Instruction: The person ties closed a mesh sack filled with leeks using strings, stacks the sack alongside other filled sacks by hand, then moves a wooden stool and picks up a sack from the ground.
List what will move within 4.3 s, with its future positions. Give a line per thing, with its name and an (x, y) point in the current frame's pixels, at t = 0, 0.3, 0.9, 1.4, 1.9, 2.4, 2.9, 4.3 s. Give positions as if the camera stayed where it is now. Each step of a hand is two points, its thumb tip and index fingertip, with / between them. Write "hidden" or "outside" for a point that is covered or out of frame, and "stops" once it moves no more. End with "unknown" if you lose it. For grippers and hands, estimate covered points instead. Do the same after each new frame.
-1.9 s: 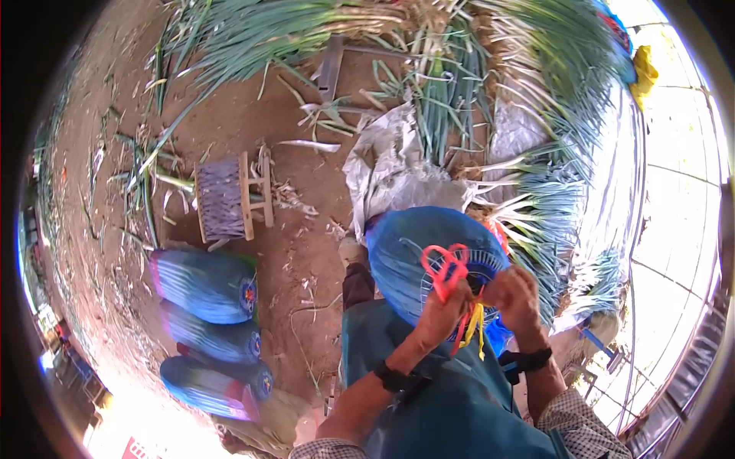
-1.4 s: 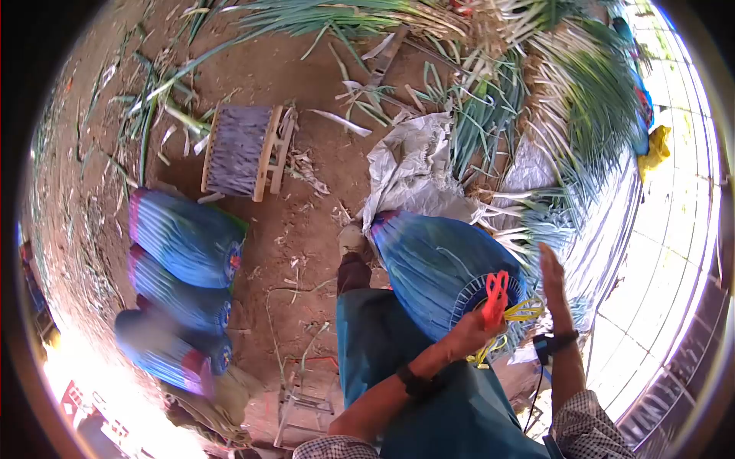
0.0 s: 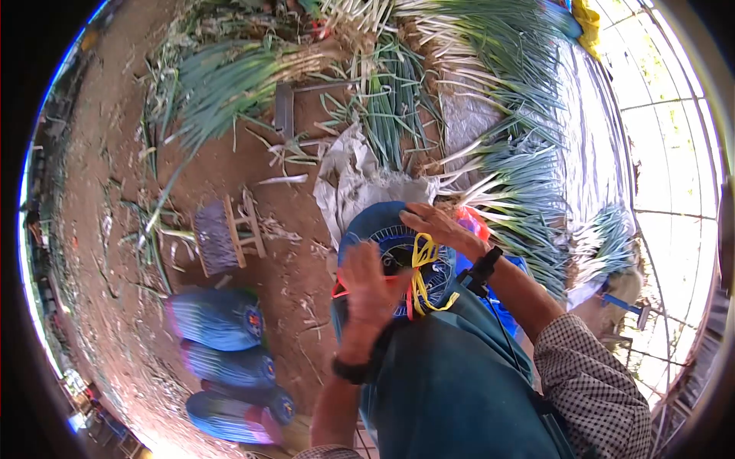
blue mesh sack of leeks: (393, 252) (409, 250) (408, 262) (408, 261) (414, 251) (413, 259) (415, 250) (401, 250)
red and yellow strings: (413, 275) (402, 287) (406, 264) (408, 266) (408, 253) (404, 259) (422, 260) (423, 257)
left hand: (401, 276)/(366, 248) (423, 293)/(397, 269) (425, 308)/(416, 297) (417, 275)/(426, 265) (424, 269)/(428, 258) (420, 266)/(422, 256) (423, 265)/(423, 256) (427, 266)/(422, 261)
right hand: (402, 227)/(405, 212) (428, 275)/(429, 257) (418, 286)/(410, 294) (419, 288)/(418, 297) (436, 246)/(432, 240) (423, 265)/(413, 264) (440, 258)/(427, 265) (422, 271)/(422, 269)

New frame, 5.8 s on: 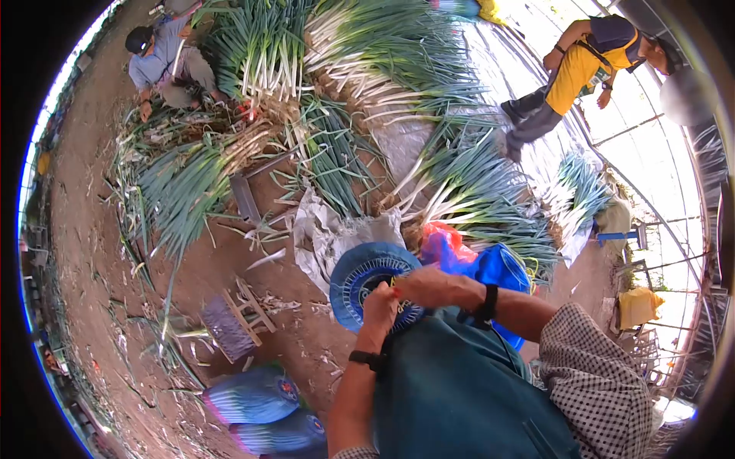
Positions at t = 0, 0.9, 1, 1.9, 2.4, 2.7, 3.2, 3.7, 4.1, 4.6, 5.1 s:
blue mesh sack of leeks: (376, 285) (378, 284) (377, 284) (373, 286) (368, 294) (375, 288) (387, 289) (392, 288) (392, 288) (390, 286) (383, 278)
red and yellow strings: (395, 288) (395, 295) (392, 297) (379, 293) (380, 309) (387, 297) (395, 304) (391, 293) (393, 297) stops
left hand: (399, 294)/(396, 294) (391, 291)/(393, 289) (376, 288)/(374, 281) (374, 295)/(338, 280) (374, 302)/(336, 286) (375, 294)/(337, 280) (373, 295)/(338, 281) (370, 291)/(338, 276) (380, 294)/(348, 280) (369, 298)/(340, 280) (375, 321)/(343, 303)
right hand: (403, 298)/(404, 292) (397, 293)/(396, 285) (400, 293)/(398, 286) (385, 300)/(376, 291) (383, 302)/(384, 302) (399, 311)/(385, 293) (411, 312)/(403, 301) (396, 306)/(397, 302) (402, 323)/(393, 301) (395, 330)/(387, 315) (386, 280)/(382, 264)

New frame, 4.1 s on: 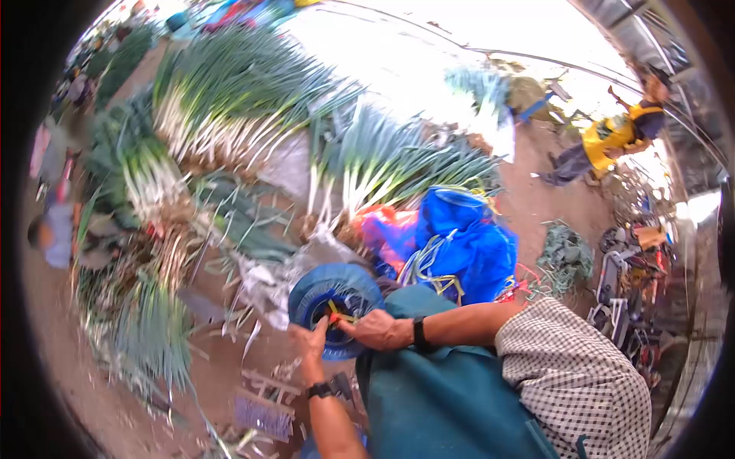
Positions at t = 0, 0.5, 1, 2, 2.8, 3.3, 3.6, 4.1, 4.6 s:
blue mesh sack of leeks: (334, 308) (327, 308) (322, 303) (379, 339) (359, 334) (354, 336) (344, 334) (309, 327) (322, 316)
left hand: (327, 319)/(298, 324) (323, 328)/(291, 329) (341, 344)/(305, 346) (389, 395)/(393, 380) (380, 387)/(387, 371) (376, 382)/(384, 364) (370, 380)/(378, 360) (328, 361)/(329, 359) (308, 282)/(298, 287)
right hand: (361, 332)/(339, 319) (352, 346)/(337, 338) (321, 305)/(310, 294) (329, 301)/(327, 295) (361, 358)/(350, 348) (367, 369)/(353, 360) (345, 343)/(329, 334) (280, 290)/(281, 292) (374, 274)/(369, 272)

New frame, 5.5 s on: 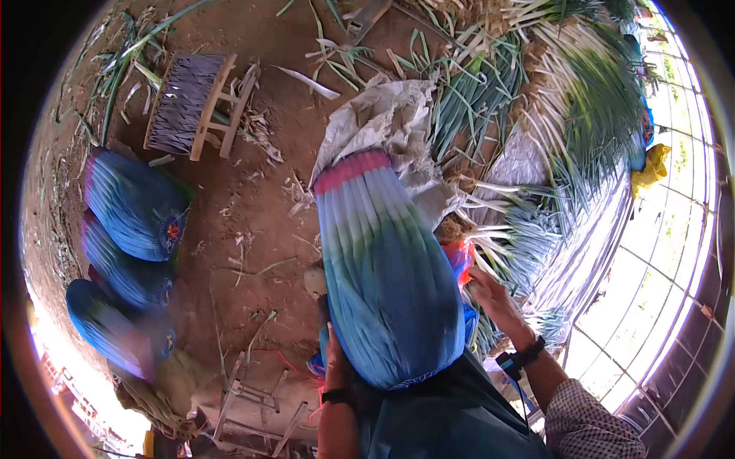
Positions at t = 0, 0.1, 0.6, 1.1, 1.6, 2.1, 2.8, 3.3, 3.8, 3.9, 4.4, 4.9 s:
blue mesh sack of leeks: (390, 275) (393, 271) (436, 249) (384, 248) (353, 245) (343, 251) (347, 252) (356, 259) (348, 257) (347, 258) (346, 269) (351, 331)
left hand: (327, 325)/(345, 318) (334, 326)/(354, 317) (355, 318)/(376, 304) (316, 320)/(345, 304) (268, 326)/(293, 305) (285, 335)/(309, 320) (295, 344)/(313, 323) (311, 361)/(325, 343) (351, 347)/(364, 337) (353, 348)/(365, 339) (349, 366)/(360, 357) (317, 424)/(326, 410)
right hand: (472, 292)/(470, 275) (454, 299)/(460, 269) (500, 231)/(493, 220) (466, 248)/(463, 238) (462, 227)/(458, 231) (386, 195)/(384, 170) (398, 191)/(399, 198) (408, 157)/(417, 168) (354, 140)/(364, 145) (350, 140)/(359, 144) (357, 140)/(368, 146) (444, 134)/(445, 146)

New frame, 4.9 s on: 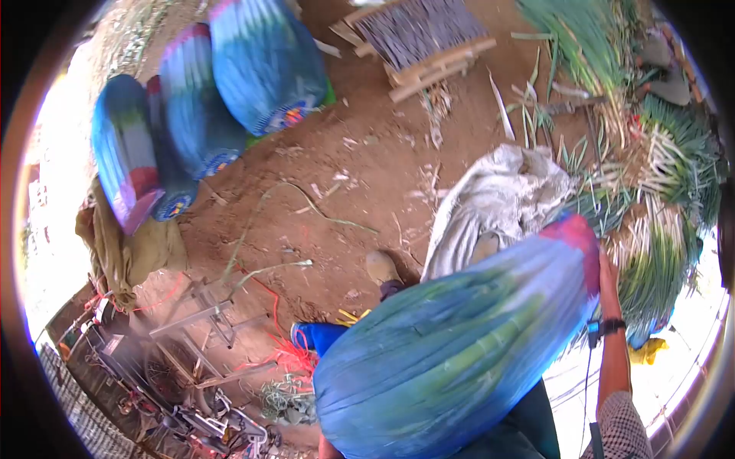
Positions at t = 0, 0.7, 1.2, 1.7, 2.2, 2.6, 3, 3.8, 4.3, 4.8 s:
blue mesh sack of leeks: (454, 344) (311, 332) (257, 216) (162, 117) (169, 71) (166, 66) (196, 87) (155, 49) (165, 48) (154, 56)
left hand: (331, 409)/(341, 397) (153, 327)/(166, 306) (135, 214)/(148, 200) (90, 129)/(100, 114) (115, 68)/(125, 50) (129, 38)/(130, 38) (167, 160)/(185, 175) (154, 66)/(129, 77) (158, 66)/(133, 77) (158, 72)/(132, 79)
right hand: (603, 250)/(592, 255) (570, 274)/(553, 272) (571, 200)/(558, 212) (354, 139)/(362, 151) (267, 135)/(269, 157) (250, 132)/(263, 152) (251, 135)/(251, 153) (228, 86)/(237, 105) outside outside

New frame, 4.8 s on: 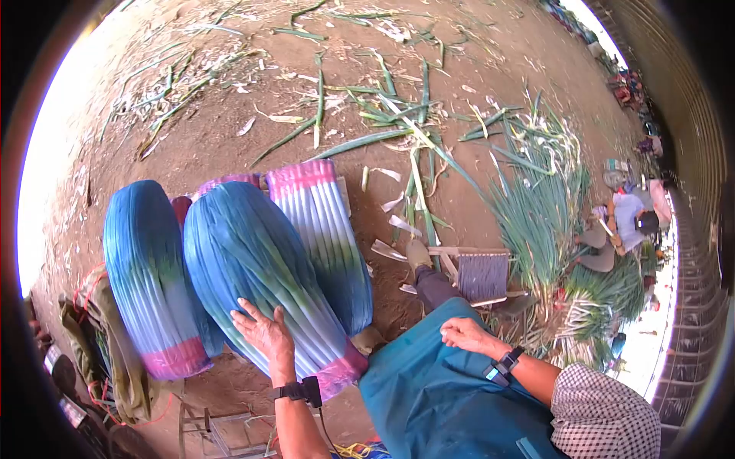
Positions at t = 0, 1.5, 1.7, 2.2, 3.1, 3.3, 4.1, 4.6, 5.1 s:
blue mesh sack of leeks: (266, 285) (250, 307) (250, 313) (251, 321) (245, 285) (229, 282) (215, 268) (176, 253) (200, 278)
left hand: (276, 311)/(239, 300) (300, 404)/(302, 407) (304, 407)/(308, 390) (288, 401)/(287, 389) (300, 394)/(302, 385) (280, 397)/(282, 388) (163, 279)/(157, 296) (167, 245)/(158, 254) (166, 249)/(157, 262)
right hand: (444, 330)/(442, 332) (201, 223)/(194, 207) (203, 218)/(196, 201) (196, 191)/(210, 190) (212, 153)/(220, 160) (206, 143)/(212, 150) (192, 159)/(205, 160) (175, 166)/(188, 166) (170, 171)/(184, 178)

